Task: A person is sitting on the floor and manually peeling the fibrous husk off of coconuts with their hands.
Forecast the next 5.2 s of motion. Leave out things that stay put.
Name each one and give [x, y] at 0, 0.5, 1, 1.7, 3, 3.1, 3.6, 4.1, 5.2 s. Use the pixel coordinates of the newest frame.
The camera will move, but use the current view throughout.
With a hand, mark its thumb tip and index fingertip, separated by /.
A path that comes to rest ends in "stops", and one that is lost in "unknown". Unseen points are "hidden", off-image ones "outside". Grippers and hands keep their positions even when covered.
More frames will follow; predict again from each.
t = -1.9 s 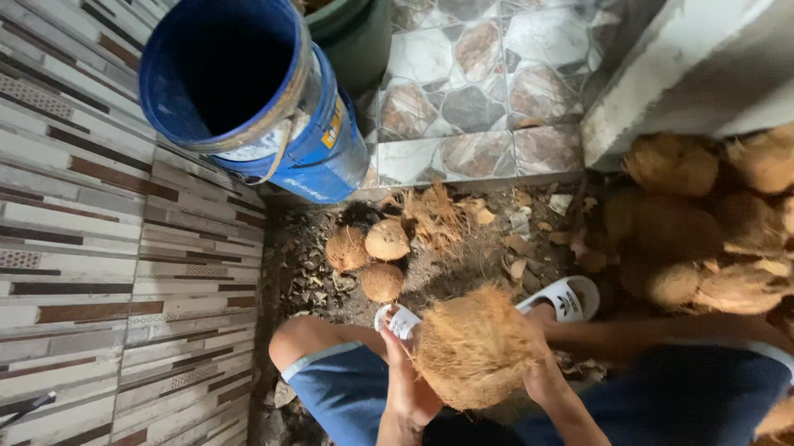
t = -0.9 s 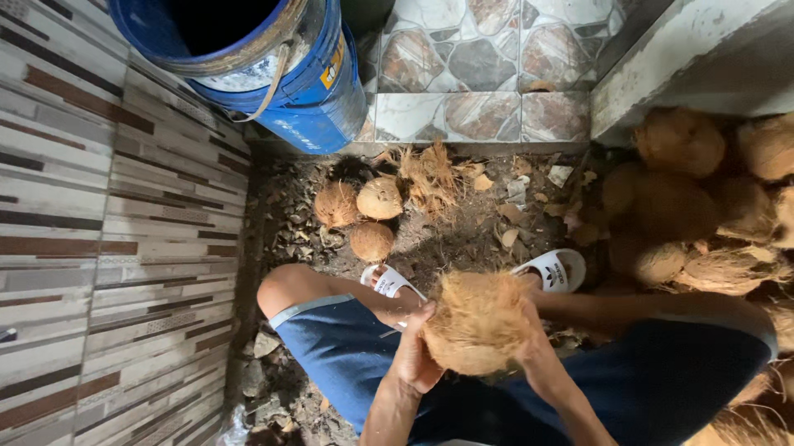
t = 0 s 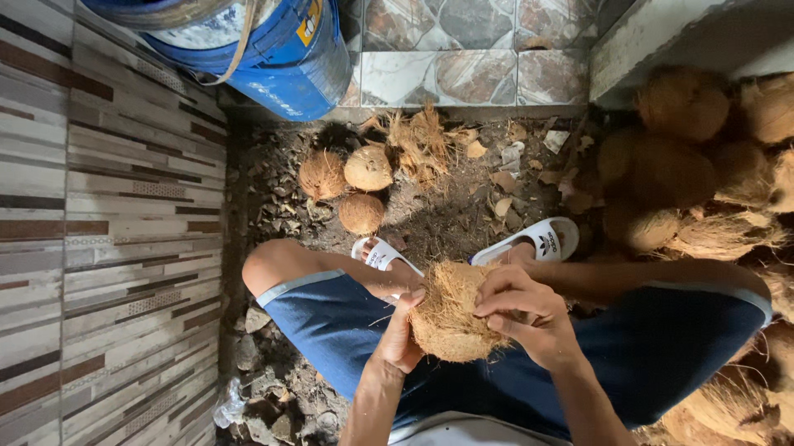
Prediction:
fibrous brown coconut: [457, 312] [458, 310] [459, 310] [456, 308] [462, 295] [461, 299] [465, 300] [464, 302] [461, 289]
left hand: [421, 300]/[448, 297] [421, 298]/[448, 294] [422, 299]/[447, 294] [416, 297]/[444, 292] [415, 282]/[445, 280] [416, 282]/[445, 280] [421, 283]/[448, 279] [405, 273]/[458, 276] [409, 282]/[437, 272]
right hand: [488, 325]/[476, 321] [493, 319]/[478, 312] [494, 309]/[487, 306] [491, 335]/[489, 283] [516, 317]/[492, 281] [490, 321]/[488, 273] [522, 275]/[504, 290] [525, 280]/[510, 304] [511, 326]/[510, 262]

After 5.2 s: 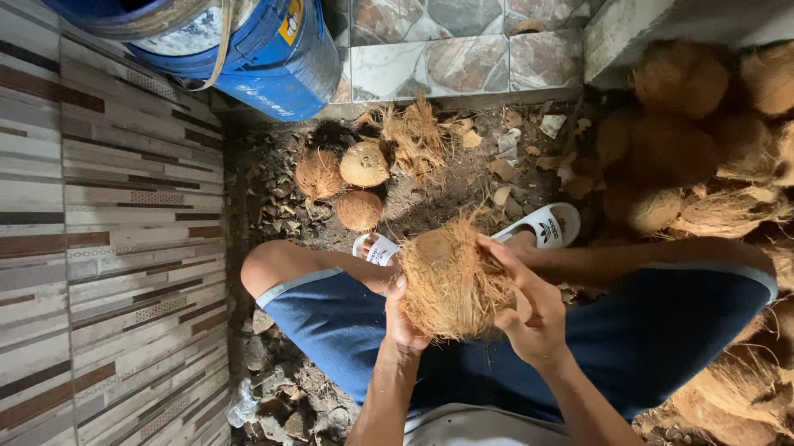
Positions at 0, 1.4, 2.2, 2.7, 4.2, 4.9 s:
fibrous brown coconut: [453, 281] [463, 270] [460, 268] [467, 277] [469, 301] [458, 304]
left hand: [404, 277]/[432, 266] [446, 338]/[414, 255] [466, 309]/[414, 249] [473, 316]/[439, 255] [434, 279]/[456, 273] [428, 263]/[449, 266]
right hand: [498, 316]/[495, 252] [492, 276]/[483, 271] [475, 260]/[473, 266] [522, 271]/[505, 309] [557, 278]/[528, 316] [523, 304]/[514, 286]

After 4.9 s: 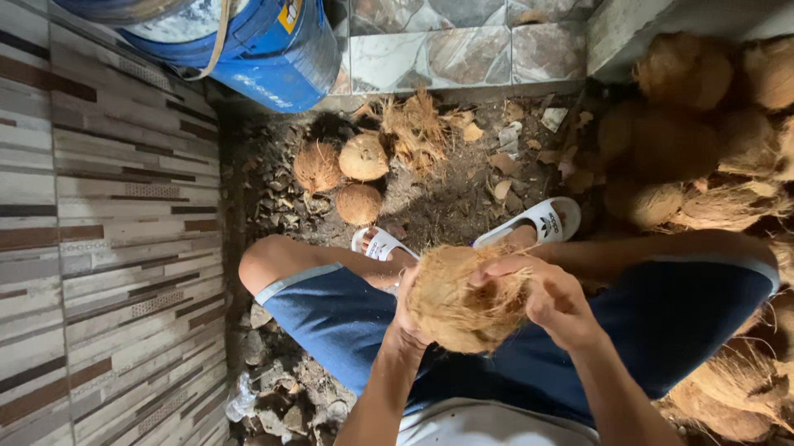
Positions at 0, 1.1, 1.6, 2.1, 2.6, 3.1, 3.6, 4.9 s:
fibrous brown coconut: [465, 299] [466, 302] [467, 319] [473, 303] [450, 299] [452, 293] [453, 296] [444, 294]
tuft of coconut husk fibers: hidden hidden hidden hidden [521, 286] [512, 279] [525, 281] [528, 268]
left hand: [433, 256]/[453, 260] [431, 263]/[451, 263] [445, 267]/[464, 266] [429, 267]/[451, 263] [413, 252]/[449, 236] [409, 255]/[446, 240] [394, 250]/[435, 236] [381, 256]/[424, 240]
right hand: [535, 299]/[530, 281] [563, 285]/[523, 294] [536, 291]/[534, 328] [587, 273]/[559, 302] [557, 322]/[489, 270] [516, 290]/[505, 304] [535, 304]/[533, 314] [548, 252]/[499, 260]

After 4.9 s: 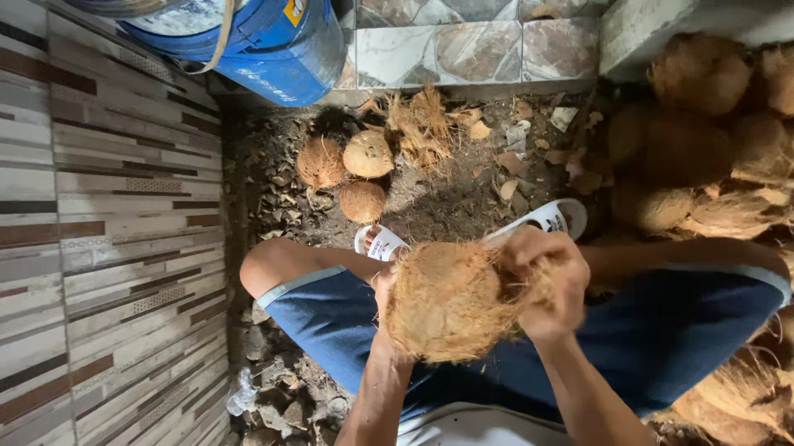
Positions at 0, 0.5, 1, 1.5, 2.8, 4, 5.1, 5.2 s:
fibrous brown coconut: [449, 301] [441, 296] [444, 291] [428, 279] hidden [426, 283] hidden hidden
tuft of coconut husk fibers: [538, 281] [522, 270] [544, 253] [501, 269] [543, 212] [506, 279] [523, 221] [513, 237]
left hand: [384, 258]/[428, 242] [378, 250]/[425, 235] [373, 262]/[421, 243] [363, 258]/[414, 239] unknown
right hand: [560, 266]/[508, 272] [544, 243]/[524, 278] [584, 247]/[546, 287] [461, 292]/[471, 246] [552, 211]/[538, 224] [481, 261]/[506, 289] [535, 227]/[496, 241] [511, 236]/[490, 269]

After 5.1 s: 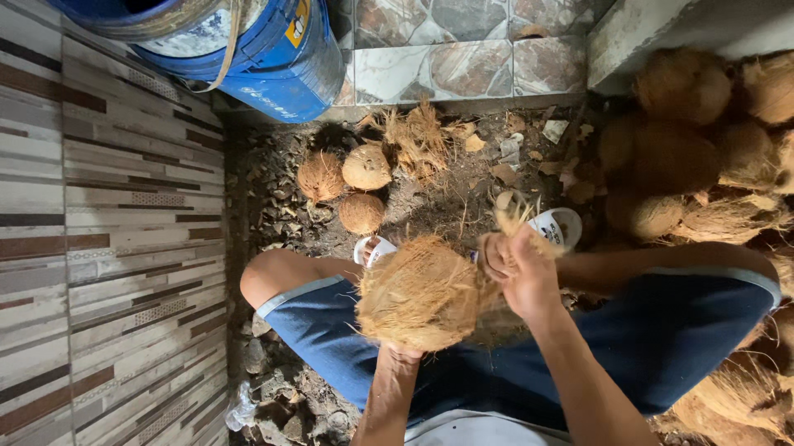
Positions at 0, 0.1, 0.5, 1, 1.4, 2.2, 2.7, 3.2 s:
fibrous brown coconut: hidden hidden [434, 289] [429, 284] hidden hidden [438, 303] [451, 276]
tuft of coconut husk fibers: [516, 230] [506, 246] [506, 274] [492, 252] [500, 227] [486, 264] [521, 252] [546, 255]
right hand: [528, 236]/[491, 250] [505, 244]/[486, 277] [497, 261]/[494, 294] [482, 244]/[490, 273] [527, 202]/[497, 239] [455, 291]/[465, 273] [493, 264]/[489, 263] [506, 254]/[523, 267]

